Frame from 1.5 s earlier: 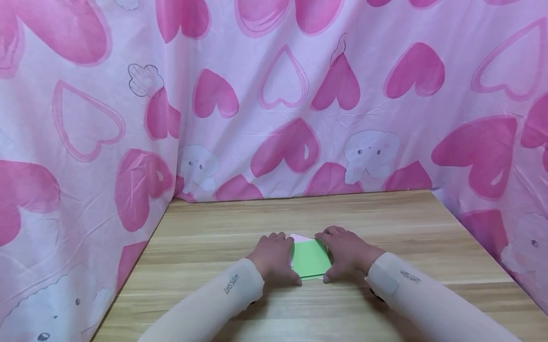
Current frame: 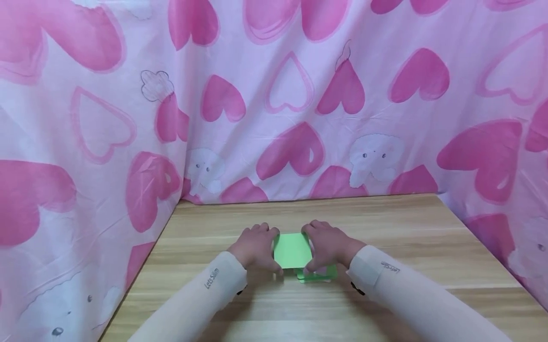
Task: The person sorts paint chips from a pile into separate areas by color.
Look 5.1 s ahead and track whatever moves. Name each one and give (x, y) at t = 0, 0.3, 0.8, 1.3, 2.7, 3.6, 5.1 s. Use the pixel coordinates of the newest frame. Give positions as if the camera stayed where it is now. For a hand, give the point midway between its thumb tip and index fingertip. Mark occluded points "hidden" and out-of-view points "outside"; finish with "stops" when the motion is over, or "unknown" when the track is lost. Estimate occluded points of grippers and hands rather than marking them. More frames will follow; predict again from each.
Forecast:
green paint chip: (293, 251) (278, 253) (257, 258) (240, 259) stops
left hand: (281, 257) (267, 260) (246, 264) (229, 266) (228, 268) (263, 255) (300, 257)
right hand: (304, 255) (290, 257) (270, 263) (252, 264) (251, 267) (276, 250) (322, 263)

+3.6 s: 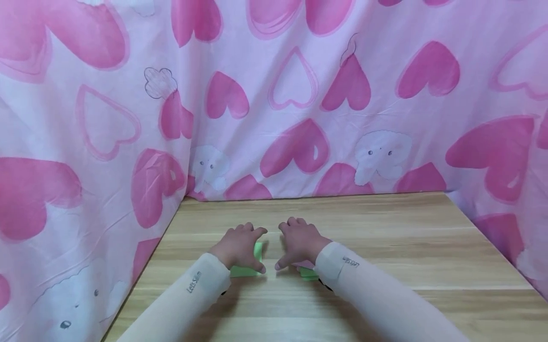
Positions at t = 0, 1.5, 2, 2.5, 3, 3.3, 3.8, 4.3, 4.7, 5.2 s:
pink paint chip: (307, 261) (316, 252) (317, 251) (318, 251) (325, 250) (335, 250) (354, 252) (372, 257) (379, 260) (379, 260)
left hand: (267, 253) (303, 256) (303, 255) (305, 254) (312, 252) (323, 251) (343, 254) (363, 264) (370, 267) (371, 269)
right hand: (279, 248) (326, 262) (327, 263) (328, 262) (335, 261) (347, 259) (368, 259) (389, 265) (396, 269) (397, 268)

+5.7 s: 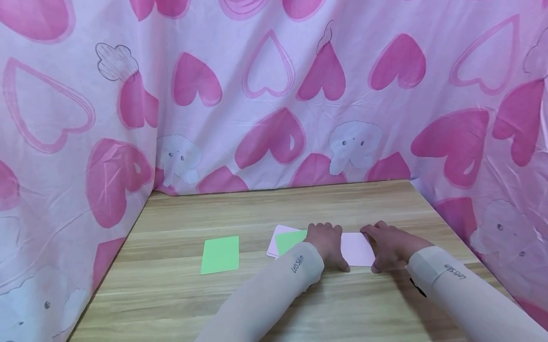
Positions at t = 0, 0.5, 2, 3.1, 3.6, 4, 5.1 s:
green paint chip: (290, 242) (290, 242) (296, 248) (284, 245) (258, 246) (241, 248) (215, 253)
left hand: (346, 256) (331, 254) (283, 255) (270, 252) (246, 251) (229, 254) (203, 258)
right hand: (369, 253) (369, 254) (309, 251) (297, 247) (273, 247) (255, 250) (231, 257)

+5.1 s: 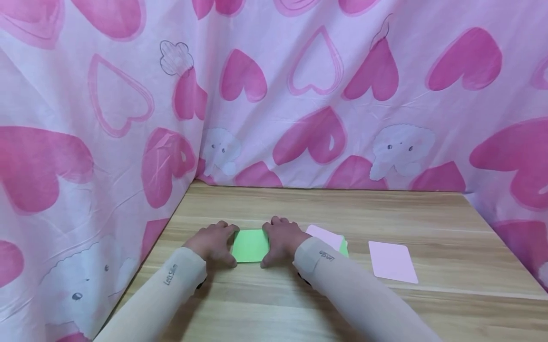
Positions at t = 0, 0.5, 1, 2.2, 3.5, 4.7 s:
green paint chip: (250, 245) (251, 244) (251, 243) (270, 247) stops
pink paint chip: (325, 238) (325, 238) (325, 238) (325, 238) (339, 247) (334, 247)
left hand: (236, 249) (238, 248) (238, 247) (262, 239) (312, 242) (313, 244)
right hand: (263, 251) (263, 250) (264, 250) (298, 237) (334, 254) (334, 255)

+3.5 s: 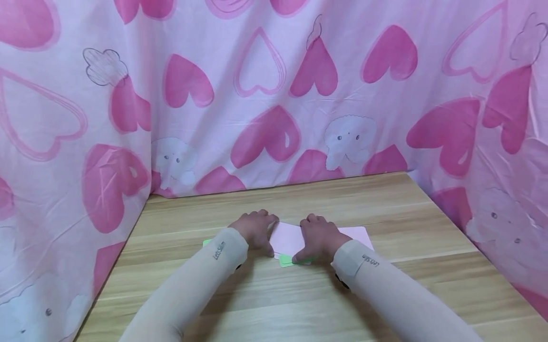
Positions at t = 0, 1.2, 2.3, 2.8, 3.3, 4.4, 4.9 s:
pink paint chip: (289, 239) (289, 240) (312, 234) (340, 237) (354, 240) (355, 242) (347, 242)
left hand: (277, 239) (278, 240) (303, 235) (326, 240) (340, 244) (343, 247) (327, 238)
right hand: (298, 246) (298, 247) (325, 238) (349, 240) (363, 245) (367, 247) (362, 246)

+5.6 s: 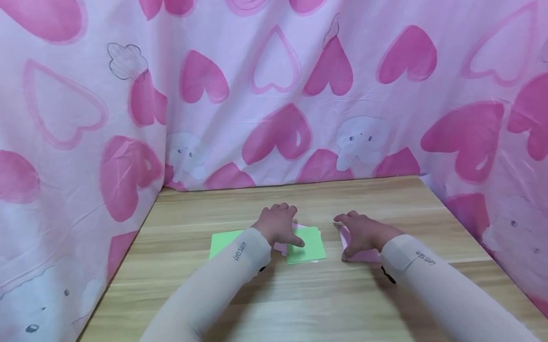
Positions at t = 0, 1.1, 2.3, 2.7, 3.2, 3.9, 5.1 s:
green paint chip: (305, 244) (302, 242) (277, 239) (257, 241) (237, 244) (222, 246) (233, 247)
left hand: (300, 229) (292, 249) (270, 244) (249, 246) (229, 250) (213, 252) (225, 245)
right hand: (340, 242) (317, 248) (293, 242) (272, 243) (251, 247) (237, 250) (246, 241)

